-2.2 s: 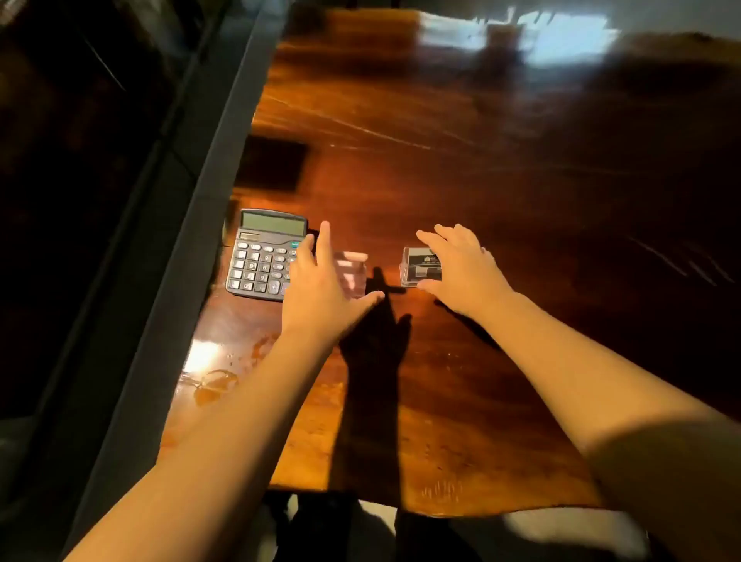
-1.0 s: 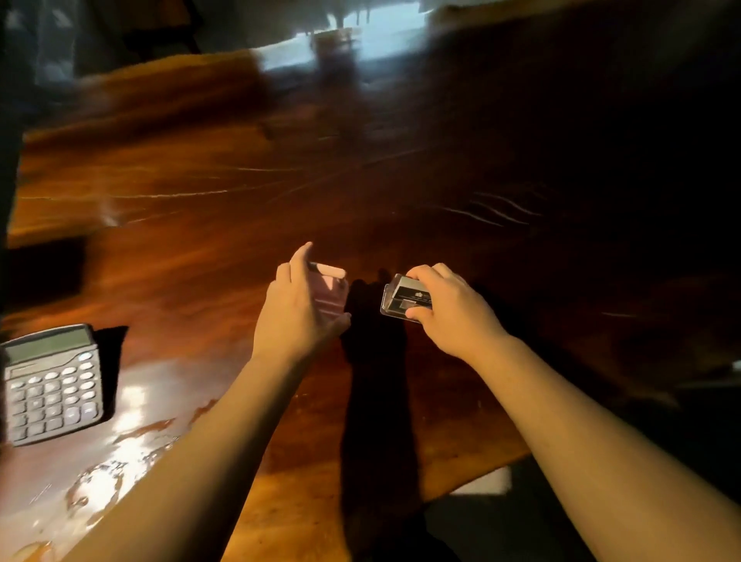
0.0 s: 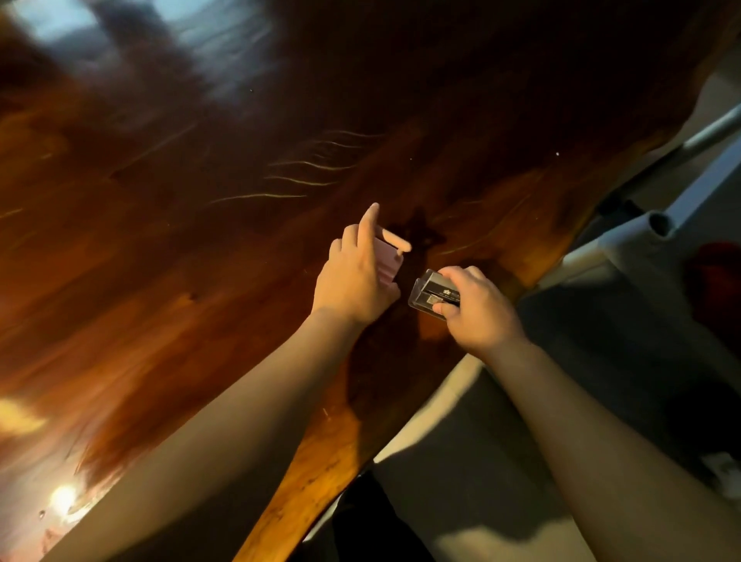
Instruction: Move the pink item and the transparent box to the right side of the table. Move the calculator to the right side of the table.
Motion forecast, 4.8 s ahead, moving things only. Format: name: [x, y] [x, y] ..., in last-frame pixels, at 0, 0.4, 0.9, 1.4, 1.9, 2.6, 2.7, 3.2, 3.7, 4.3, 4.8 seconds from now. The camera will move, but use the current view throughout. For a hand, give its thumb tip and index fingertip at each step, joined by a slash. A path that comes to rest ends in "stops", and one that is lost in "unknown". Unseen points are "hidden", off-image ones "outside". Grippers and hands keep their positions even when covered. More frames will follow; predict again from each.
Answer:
black calculator: outside outside outside outside outside outside outside outside [225, 286] [302, 248] [305, 249]
left hand: [396, 287]/[373, 203] [395, 289]/[341, 208] [189, 395]/[113, 343] outside outside outside outside outside [92, 423]/[21, 376] [132, 418]/[68, 379] [83, 528]/[7, 470]
right hand: [437, 306]/[439, 274] [431, 313]/[437, 270] [254, 377]/[266, 304] outside outside outside outside outside [166, 321]/[195, 234] [257, 275]/[285, 208] [205, 370]/[229, 296]

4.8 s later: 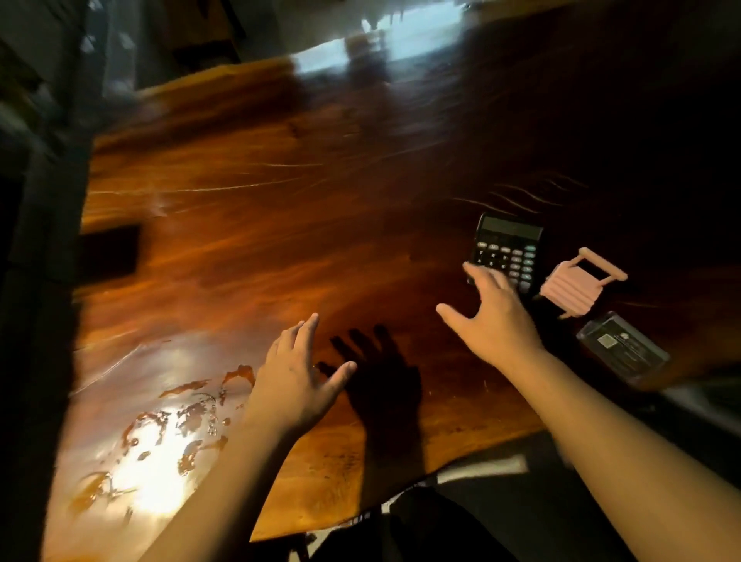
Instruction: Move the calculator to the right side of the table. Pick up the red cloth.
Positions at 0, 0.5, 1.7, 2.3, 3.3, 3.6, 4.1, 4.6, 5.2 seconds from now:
left hand: [354, 361]/[315, 309] [473, 486]/[453, 358] outside outside outside outside outside outside outside
right hand: [442, 303]/[469, 261] [583, 537]/[642, 445] outside outside outside outside outside outside outside

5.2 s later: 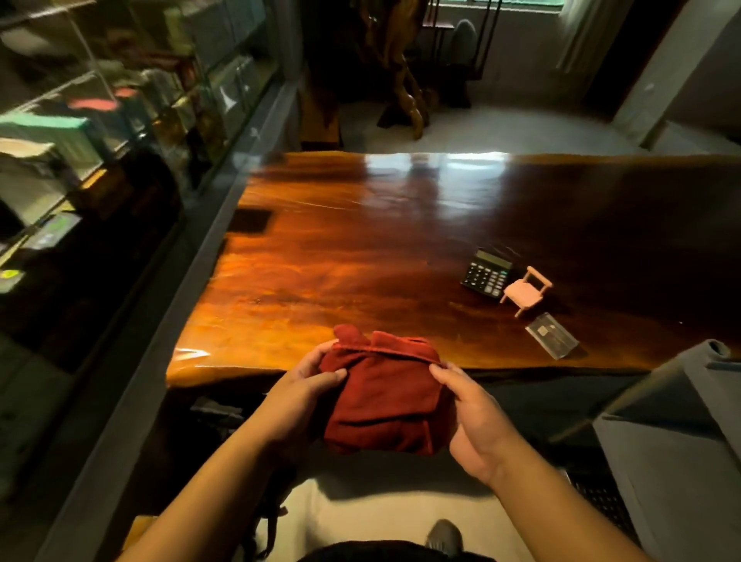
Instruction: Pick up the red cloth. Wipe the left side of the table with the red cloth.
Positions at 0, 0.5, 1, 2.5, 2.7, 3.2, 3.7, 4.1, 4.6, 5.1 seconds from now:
red cloth: [388, 392] [340, 375] [359, 310] [354, 305] [330, 308] [254, 320] [256, 333] [343, 337] [371, 340] [278, 347]
left hand: [347, 377]/[353, 346] [298, 363]/[305, 339] [329, 293]/[334, 281] [229, 337]/[190, 321] [224, 330]/[187, 317] [212, 340]/[172, 334] [235, 339]/[194, 316] [282, 336]/[256, 307] [259, 338]/[225, 310] [204, 344]/[168, 332]
right hand: [426, 371]/[416, 360] [366, 346]/[358, 342] [377, 288]/[372, 287] [316, 295]/[327, 283] [289, 299]/[299, 285] [208, 312]/[219, 295] [226, 325]/[223, 309] [308, 322]/[311, 307] [323, 319]/[340, 304] [225, 333]/[235, 313]

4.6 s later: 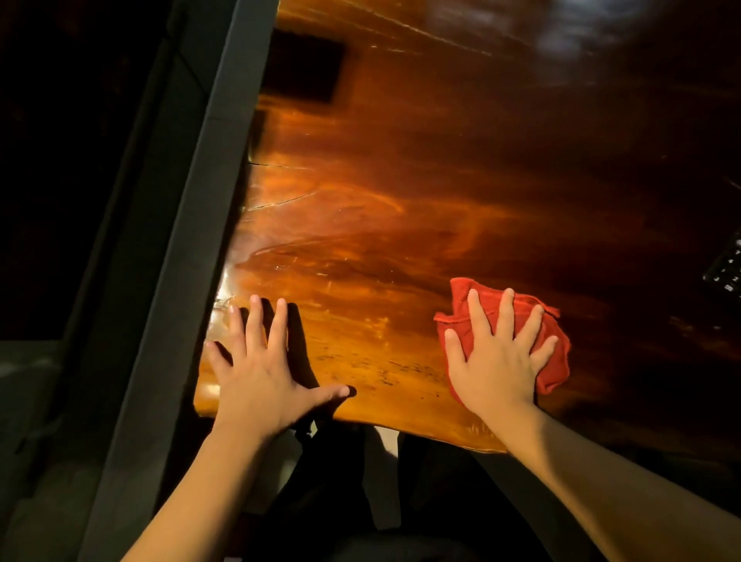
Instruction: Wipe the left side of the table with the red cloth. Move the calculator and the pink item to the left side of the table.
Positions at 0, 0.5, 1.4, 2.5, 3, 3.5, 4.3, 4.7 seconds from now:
red cloth: [502, 342] [350, 328] [403, 360] [376, 326] [431, 367] [437, 361] stops
left hand: [347, 386]/[279, 297] [249, 374]/[184, 328] [325, 333]/[287, 285] [311, 354]/[261, 300] [382, 349]/[343, 285] [464, 312]/[422, 260] outside outside
right hand: [450, 330]/[476, 294] [282, 344]/[294, 295] [375, 386]/[365, 343] [321, 342]/[328, 297] [388, 385]/[393, 338] [510, 353]/[512, 309] outside outside

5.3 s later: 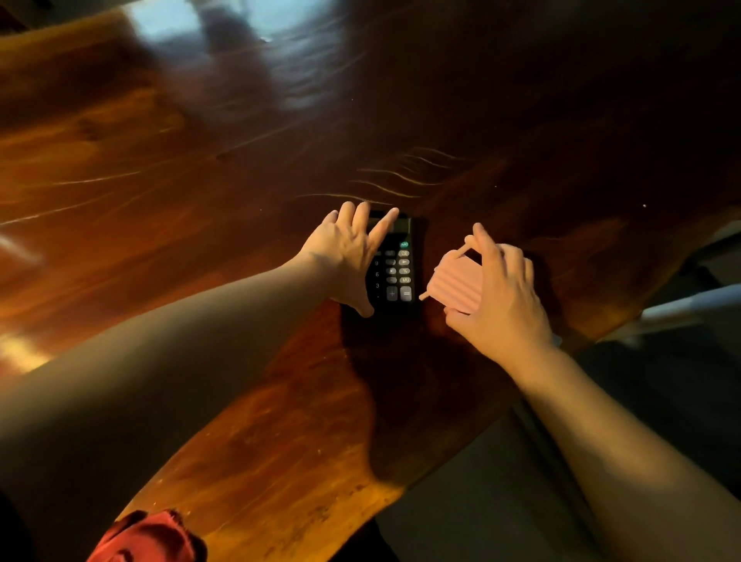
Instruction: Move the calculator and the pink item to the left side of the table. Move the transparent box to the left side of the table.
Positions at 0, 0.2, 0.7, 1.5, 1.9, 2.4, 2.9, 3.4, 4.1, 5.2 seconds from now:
pink miniature chair: [459, 282] [438, 280] [199, 325] outside outside stops
transparent card box: [517, 332] [517, 332] [517, 332] [517, 332] [517, 332] [517, 332] [517, 332] [509, 331] [457, 335] [23, 432]
black calculator: [381, 261] [338, 270] [40, 361] outside outside outside stops
left hand: [378, 314]/[395, 202] [341, 329]/[337, 207] [45, 442]/outside outside outside outside [209, 491]/[178, 398] [367, 418]/[337, 348] [309, 435]/[268, 362] outside
right hand: [449, 314]/[479, 227] [424, 314]/[459, 220] [193, 370]/[173, 269] outside outside outside [360, 426]/[379, 351] [509, 362]/[541, 293] [462, 355]/[468, 317] [10, 453]/outside

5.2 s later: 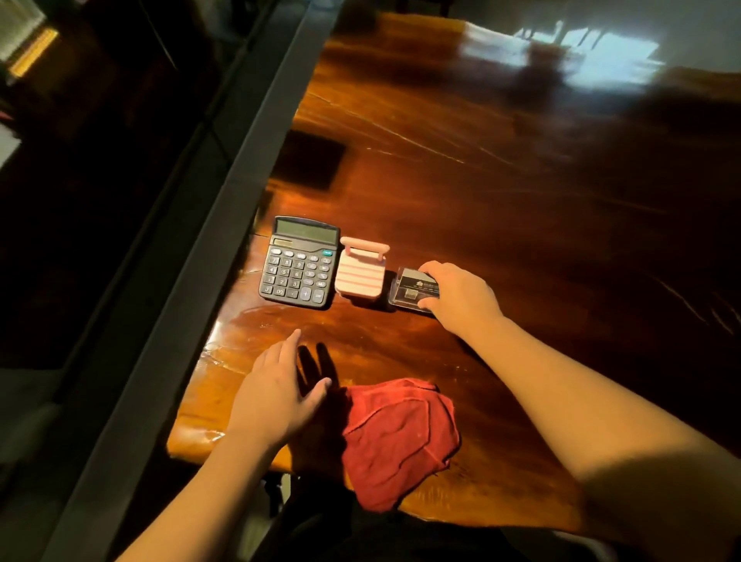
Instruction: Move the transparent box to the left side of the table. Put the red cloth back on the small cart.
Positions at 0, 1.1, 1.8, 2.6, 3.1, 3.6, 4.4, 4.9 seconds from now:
red cloth: [394, 438] [394, 438] [393, 438] outside outside outside outside outside
left hand: [329, 378]/[296, 327] [374, 426]/[351, 365] [380, 422]/[365, 411] outside/[683, 532] outside outside outside outside
right hand: [418, 301]/[421, 272] [418, 406]/[442, 345] [413, 417]/[426, 400] outside outside outside outside outside

